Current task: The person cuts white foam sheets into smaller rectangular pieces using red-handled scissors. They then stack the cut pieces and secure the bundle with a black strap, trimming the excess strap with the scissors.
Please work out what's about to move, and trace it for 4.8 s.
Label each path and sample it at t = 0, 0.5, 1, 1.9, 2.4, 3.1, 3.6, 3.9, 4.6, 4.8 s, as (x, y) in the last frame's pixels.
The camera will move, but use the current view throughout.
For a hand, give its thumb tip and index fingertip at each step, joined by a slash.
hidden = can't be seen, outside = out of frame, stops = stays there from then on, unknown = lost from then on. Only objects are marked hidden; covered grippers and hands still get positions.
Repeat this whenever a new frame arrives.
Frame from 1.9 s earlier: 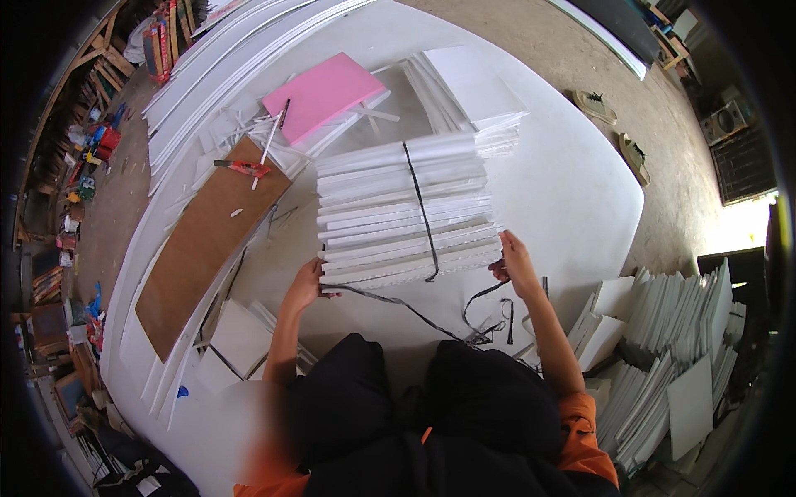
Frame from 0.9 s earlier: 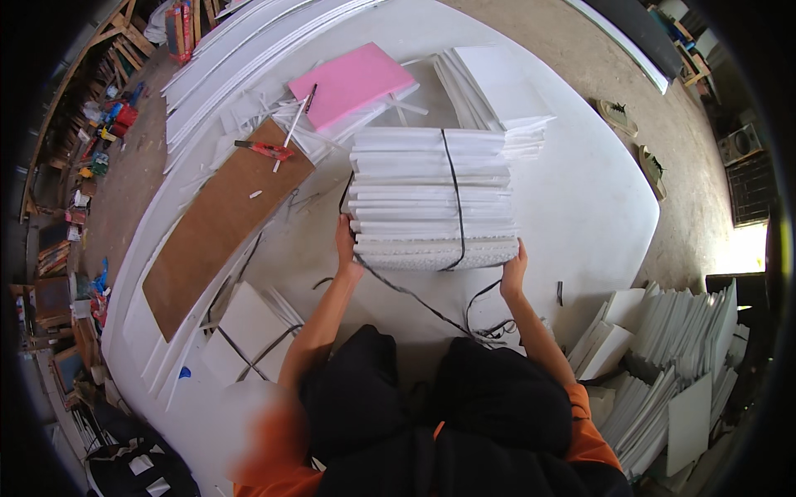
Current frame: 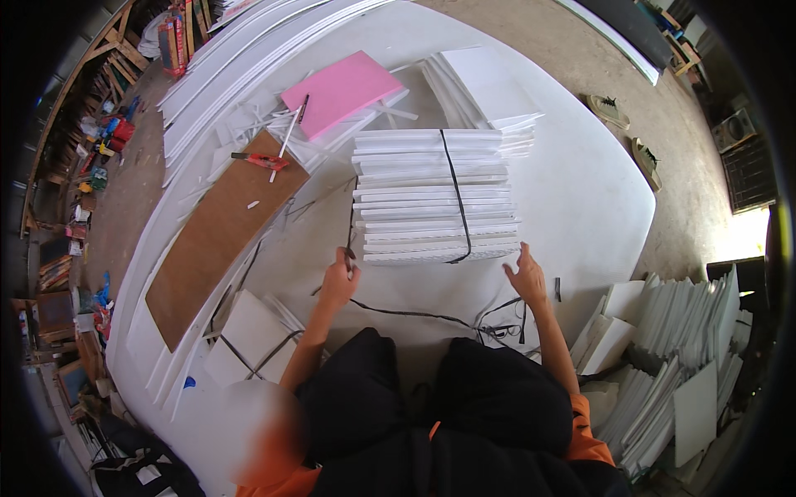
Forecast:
long black strap: (423, 314) (429, 314) (436, 302) (470, 217) (471, 217) (470, 229) (471, 227) (464, 213) (478, 214) (523, 218)
left hand: (356, 262)/(351, 257) (382, 266)/(374, 267) (364, 209)/(345, 224) (423, 163)/(435, 173) (434, 118)/(444, 120) (469, 126)/(451, 136) (453, 142)/(449, 135) (442, 185)/(436, 179) (452, 178)/(455, 170) (468, 189)/(478, 164)
right hand: (504, 262)/(521, 245) (495, 259)/(507, 264) (531, 188)/(538, 212) (462, 176)/(466, 194) (464, 182)/(474, 198) (467, 191)/(473, 206) (469, 190)/(478, 205) (469, 176)/(483, 191) (467, 183)/(484, 194) (474, 200)/(492, 202)

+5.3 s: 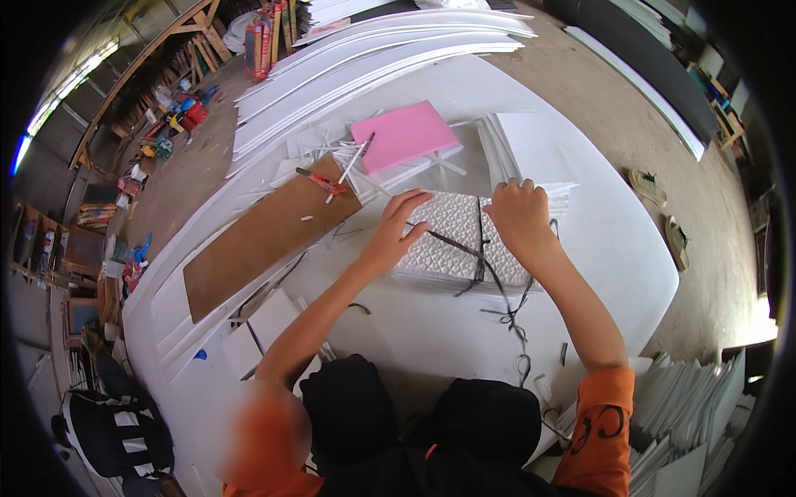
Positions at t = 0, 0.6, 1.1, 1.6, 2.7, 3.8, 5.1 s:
long black strap: (491, 271) (458, 326) (458, 326) (458, 326) (537, 234) (556, 192) (509, 269)
red utility knife: (323, 183) (317, 181) (329, 178) (490, 174) (567, 235) (572, 233) (548, 208)
left hand: (428, 225)/(430, 199) (283, 231)/(280, 224) (301, 240)/(298, 233) (368, 231)/(369, 214) (517, 215)/(517, 200) (535, 190)/(536, 210) (537, 196)/(530, 207)
right hand: (495, 213)/(505, 204) (340, 206)/(348, 197) (332, 191)/(340, 182) (505, 189)/(502, 175) (539, 252)/(552, 244) (574, 250)/(585, 208) (551, 220)/(571, 235)

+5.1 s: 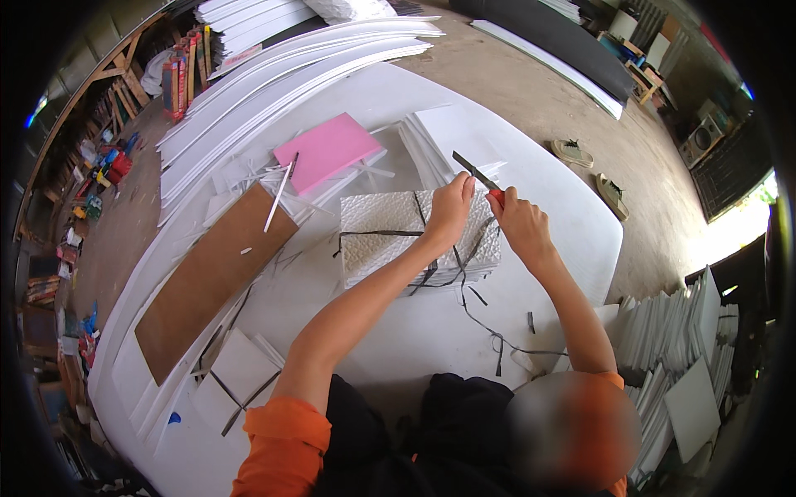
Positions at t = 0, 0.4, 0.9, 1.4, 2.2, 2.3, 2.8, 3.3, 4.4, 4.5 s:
long black strap: (460, 255) (472, 246) (460, 240) (472, 247) (472, 191) (473, 184) (475, 204) (419, 191) (442, 215) (435, 215)
red utility knife: (488, 185) (523, 194) (527, 264) (525, 286) stops
left hand: (473, 178)/(468, 191) (484, 188)/(479, 196) (463, 200)/(468, 202) (455, 189)/(471, 197) (433, 229)/(413, 227) (432, 230)/(414, 225) (428, 219)/(415, 215) (424, 215)/(417, 218) (415, 168)/(408, 172) (407, 190)/(405, 195)
right hand: (490, 199)/(512, 208) (521, 200)/(531, 215) (517, 264)/(527, 259) (528, 251)/(529, 251) (510, 204)/(510, 202) (515, 193)/(515, 192) (494, 222)/(496, 219) (446, 221)/(449, 217) (456, 185)/(446, 196) (460, 188)/(450, 200)

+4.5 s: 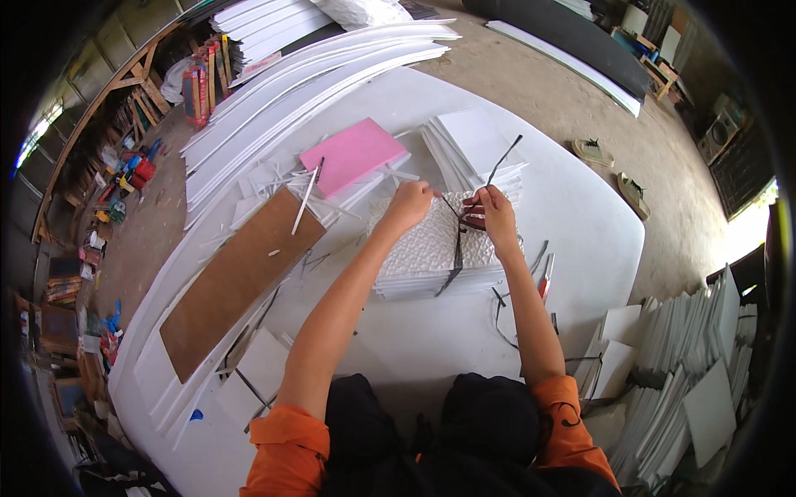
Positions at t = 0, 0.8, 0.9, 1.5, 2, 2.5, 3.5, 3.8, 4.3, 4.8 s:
left hand: (433, 192)/(431, 197) (452, 217)/(449, 207) (450, 218)/(450, 207) (462, 217)/(457, 210) (461, 162)/(464, 166) (435, 202)/(421, 197) (456, 243)/(446, 242) (452, 239)/(447, 234) (442, 200)/(434, 186) (451, 224)/(443, 213)
right hand: (485, 189)/(475, 201) (491, 201)/(484, 212) (490, 202)/(480, 214) (494, 210)/(483, 222) (496, 212)/(485, 221) (491, 201)/(481, 212) (466, 180)/(459, 191) (457, 199)/(456, 197) (451, 215)/(456, 216) (455, 212)/(458, 218)

